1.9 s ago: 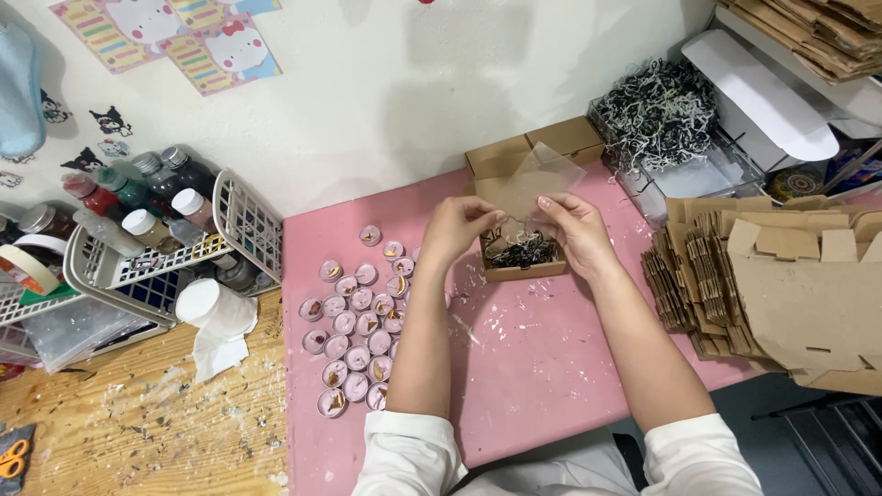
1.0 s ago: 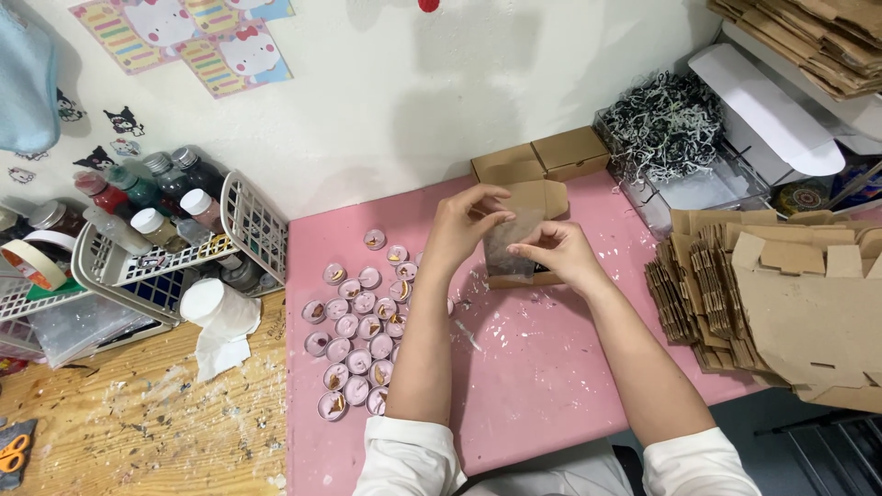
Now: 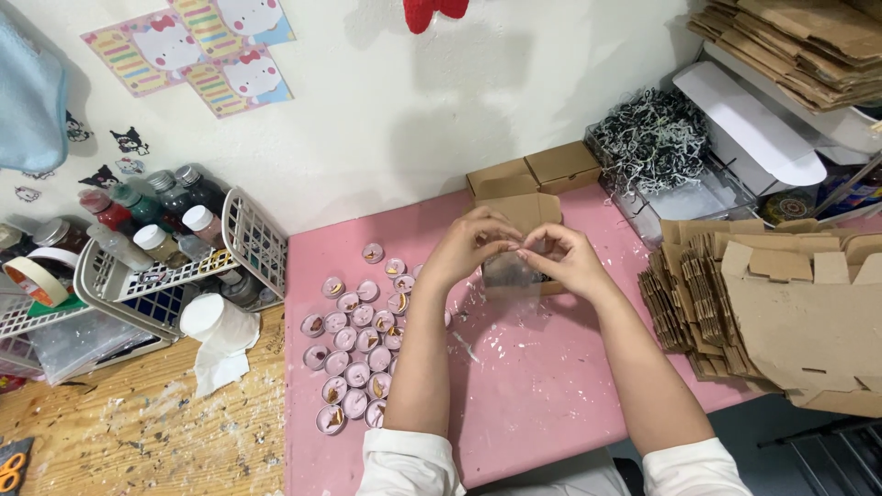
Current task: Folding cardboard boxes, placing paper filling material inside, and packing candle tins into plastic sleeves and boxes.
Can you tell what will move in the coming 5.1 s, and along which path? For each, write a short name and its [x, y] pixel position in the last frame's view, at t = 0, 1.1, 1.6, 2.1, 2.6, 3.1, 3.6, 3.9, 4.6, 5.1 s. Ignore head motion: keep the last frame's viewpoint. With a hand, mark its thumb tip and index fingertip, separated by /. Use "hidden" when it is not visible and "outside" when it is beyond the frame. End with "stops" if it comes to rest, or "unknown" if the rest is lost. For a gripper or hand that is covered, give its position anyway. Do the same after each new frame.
clear plastic sleeve: [511, 280] [445, 232] [450, 230] [501, 293] [515, 306] [512, 301] [514, 255] [524, 238] [516, 271] [519, 275]
pink candle tin: hidden [442, 320] [452, 313] [522, 233] [529, 245] [522, 258] [520, 268] [540, 241] [530, 272] [524, 275]
left hand: [513, 247]/[518, 232] [432, 211]/[430, 206] [438, 217]/[433, 211] [488, 256]/[488, 253] [519, 272]/[521, 269] [516, 269]/[520, 267] [510, 234]/[507, 231] [497, 232]/[488, 215] [497, 251]/[489, 237] [515, 314]/[474, 240]
right hand: [524, 257]/[525, 247] [465, 333]/[463, 313] [452, 330]/[451, 303] [527, 256]/[522, 216] [540, 261]/[537, 234] [536, 266]/[526, 254] [535, 275]/[526, 262] [553, 237]/[550, 222] [538, 262]/[541, 247] [548, 249]/[550, 245]

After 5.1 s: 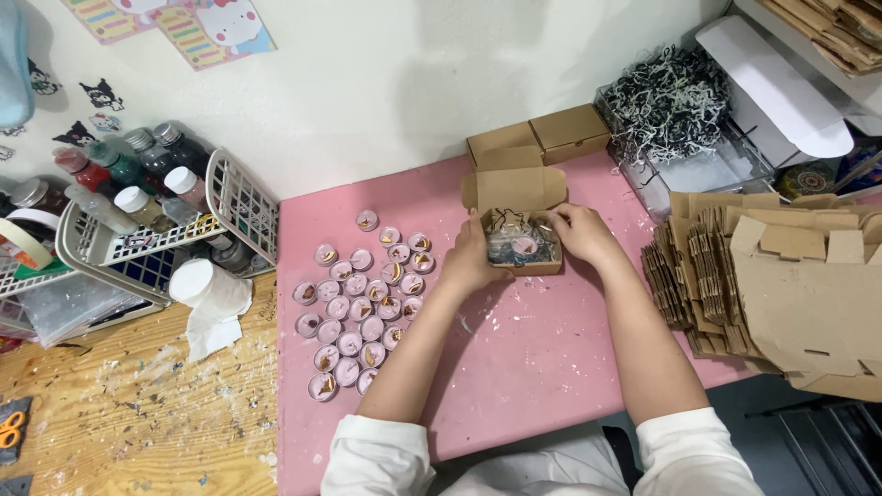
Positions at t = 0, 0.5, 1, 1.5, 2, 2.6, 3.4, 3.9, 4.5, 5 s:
clear plastic sleeve: [518, 245] [526, 242] [512, 228] [504, 229] hidden hidden hidden hidden hidden hidden
pink candle tin: [524, 245] [534, 241] [520, 225] [514, 227] hidden hidden hidden hidden hidden hidden
small brown cardboard box: [521, 240] [528, 233] [518, 222] [508, 224] [511, 229] [509, 232] [492, 227] [454, 211] [438, 163] [428, 167]
left hand: [513, 286]/[472, 208] [530, 278]/[479, 215] [522, 260]/[465, 203] [512, 258]/[458, 212] [510, 258]/[461, 219] [499, 244]/[475, 220] [491, 263]/[492, 227] [475, 247]/[451, 210] [470, 205]/[439, 165] [487, 187]/[454, 146]
right hand: [550, 218]/[551, 213] [561, 205]/[561, 199] [552, 200]/[545, 187] [522, 231]/[551, 172] [542, 211]/[553, 194] [535, 243]/[530, 216] [523, 243]/[518, 222] [499, 240]/[483, 210] [520, 187]/[526, 146] [564, 195]/[568, 156]

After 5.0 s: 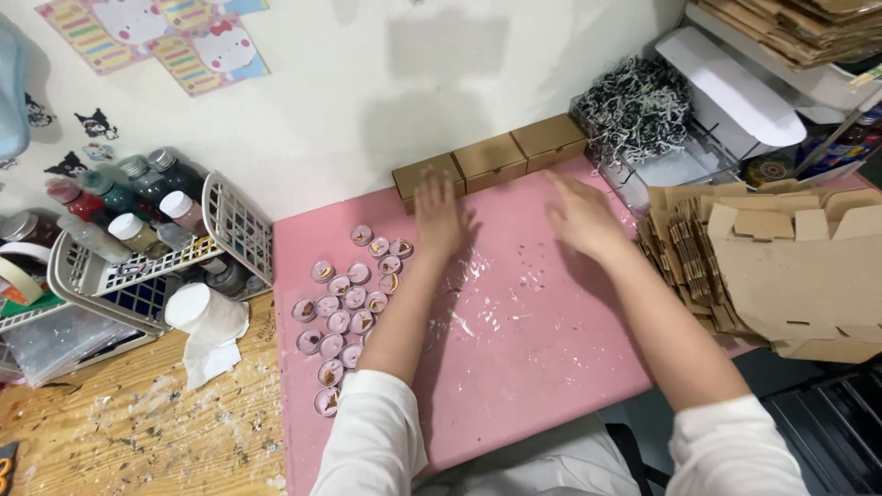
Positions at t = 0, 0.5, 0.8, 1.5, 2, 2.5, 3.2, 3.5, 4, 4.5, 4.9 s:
foldable brown cardboard box: [799, 276] [821, 272] [864, 251] [518, 212] [491, 219] [492, 214] [527, 212] [529, 214] [534, 225] [534, 233] [529, 239]
left hand: [475, 205]/[441, 167] [682, 291]/[685, 241] [685, 290]/[688, 244] [489, 266]/[453, 186] [466, 245]/[428, 210] [442, 242]/[440, 210] [496, 275]/[473, 212] [527, 294]/[475, 215] [520, 283]/[476, 226] [520, 291]/[482, 231] [522, 291]/[489, 233]
right hand: [549, 208]/[549, 171] [711, 249]/[722, 246] [761, 228]/[765, 209] [533, 273]/[511, 260] [502, 288]/[479, 276] [537, 248]/[558, 208] [571, 217]/[599, 186] [576, 217]/[599, 198] [597, 213]/[599, 209] [584, 217]/[586, 191] [589, 215]/[560, 202]

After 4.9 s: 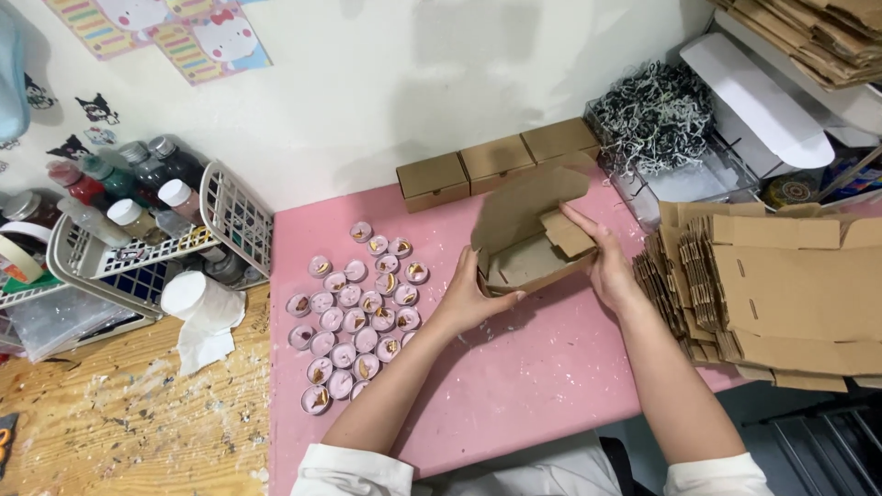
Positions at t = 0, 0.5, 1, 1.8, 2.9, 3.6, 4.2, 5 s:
foldable brown cardboard box: [532, 245] [548, 264] [536, 251] [512, 260] [487, 218] [489, 225] stops
bunch of black and white shredded paper: hidden hidden hidden hidden hidden [644, 157] [638, 154] [611, 144]
left hand: [521, 298]/[491, 235] [523, 312]/[503, 238] [502, 263]/[473, 229] [472, 251]/[470, 235] [524, 274]/[502, 236] [606, 213]/[591, 177] [633, 143]/[626, 126] [586, 148]/[593, 145]
right hand: [596, 222]/[567, 207] [574, 255]/[576, 234] [571, 255]/[587, 215] [545, 241]/[540, 235] [639, 129]/[662, 94] [664, 160]/[660, 152] [649, 170]/[639, 135] [658, 158]/[654, 148]

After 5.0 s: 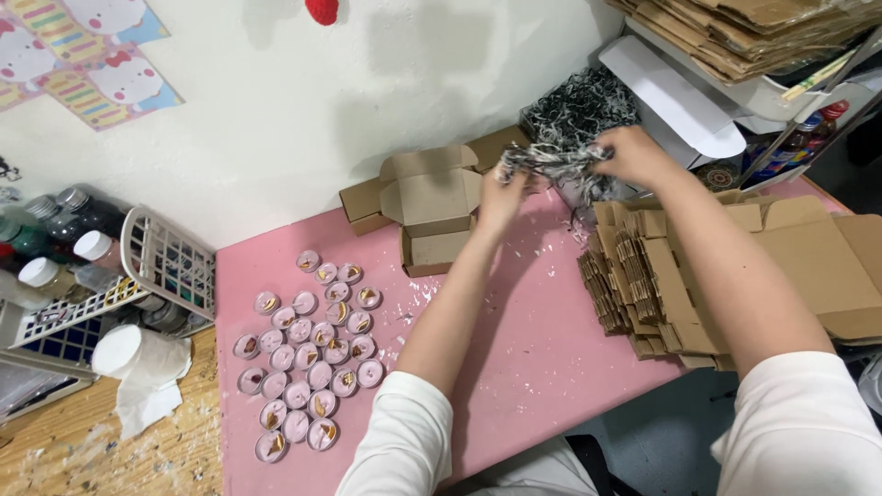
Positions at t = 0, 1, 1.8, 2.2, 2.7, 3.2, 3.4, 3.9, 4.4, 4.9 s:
bunch of black and white shredded paper: [549, 161] [415, 192] [426, 211] [429, 230] [436, 247] [435, 260] [437, 261] [433, 264] [437, 259] [448, 257]
left hand: [525, 167]/[531, 164] [406, 182]/[413, 179] [418, 206]/[424, 200] [427, 228]/[426, 216] [422, 236]/[419, 225] [412, 255]/[415, 233] [419, 248]/[419, 210] [405, 239]/[404, 223] [406, 250]/[401, 231] [435, 259]/[435, 240]
right hand: [594, 171]/[589, 161] [519, 212]/[521, 212] [471, 167]/[480, 194] [440, 217]/[443, 218] [459, 241]/[456, 234] [455, 252]/[444, 232] [451, 250]/[437, 235] [449, 241]/[448, 232] [472, 237]/[459, 238] [493, 227]/[480, 213]

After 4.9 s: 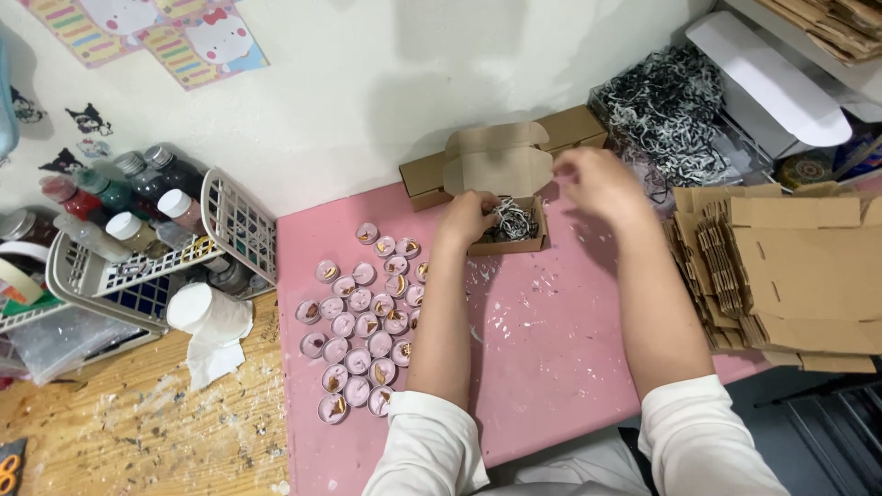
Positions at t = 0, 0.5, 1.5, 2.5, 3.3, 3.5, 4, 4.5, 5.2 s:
bunch of black and white shredded paper: [510, 220] [518, 210] [526, 208] [519, 214] [523, 211] [525, 212] [535, 215] [539, 219] [534, 226]
clear plastic sleeve: hidden hidden hidden hidden hidden hidden hidden [652, 155] [630, 148]
left hand: [497, 221]/[497, 203] [511, 210]/[509, 191] [514, 216]/[520, 199] [515, 208]/[516, 192] [524, 228]/[524, 210] [526, 231]/[526, 207] [533, 232]/[542, 207] [534, 233]/[541, 210] [549, 178]/[545, 150]
right hand: [564, 189]/[550, 174] [614, 197]/[616, 195] [590, 199]/[588, 173] [580, 168]/[570, 154] [648, 148]/[648, 100] [653, 171]/[664, 146] [665, 174]/[677, 158] [668, 153]/[669, 147] [633, 151]/[631, 135]

